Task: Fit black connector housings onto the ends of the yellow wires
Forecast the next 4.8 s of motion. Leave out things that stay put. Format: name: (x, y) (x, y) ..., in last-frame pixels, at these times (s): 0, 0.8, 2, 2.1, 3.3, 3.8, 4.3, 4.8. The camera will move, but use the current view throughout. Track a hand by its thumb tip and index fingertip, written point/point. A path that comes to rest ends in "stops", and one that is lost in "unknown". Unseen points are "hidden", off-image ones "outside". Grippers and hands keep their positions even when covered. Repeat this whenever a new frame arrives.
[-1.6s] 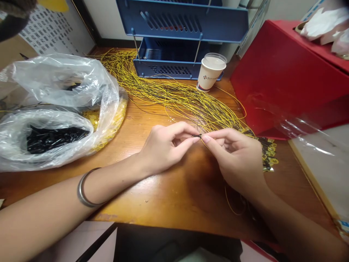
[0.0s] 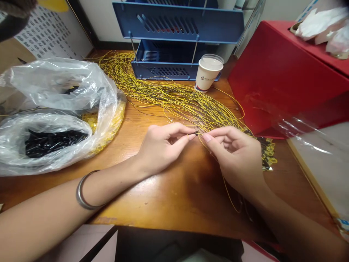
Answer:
left hand: (193, 138)/(196, 134) (194, 139)/(197, 135) (198, 141)/(201, 130) (199, 141)/(203, 132) (195, 137)/(199, 131) (196, 141)/(200, 134) (196, 135)/(198, 133) (196, 141)/(198, 143)
right hand: (204, 137)/(206, 139) (202, 138)/(204, 141) (205, 136)/(206, 139) (205, 136)/(205, 139) (200, 141)/(202, 143) (202, 139)/(203, 142) (205, 138)/(207, 141) (195, 145)/(196, 135)

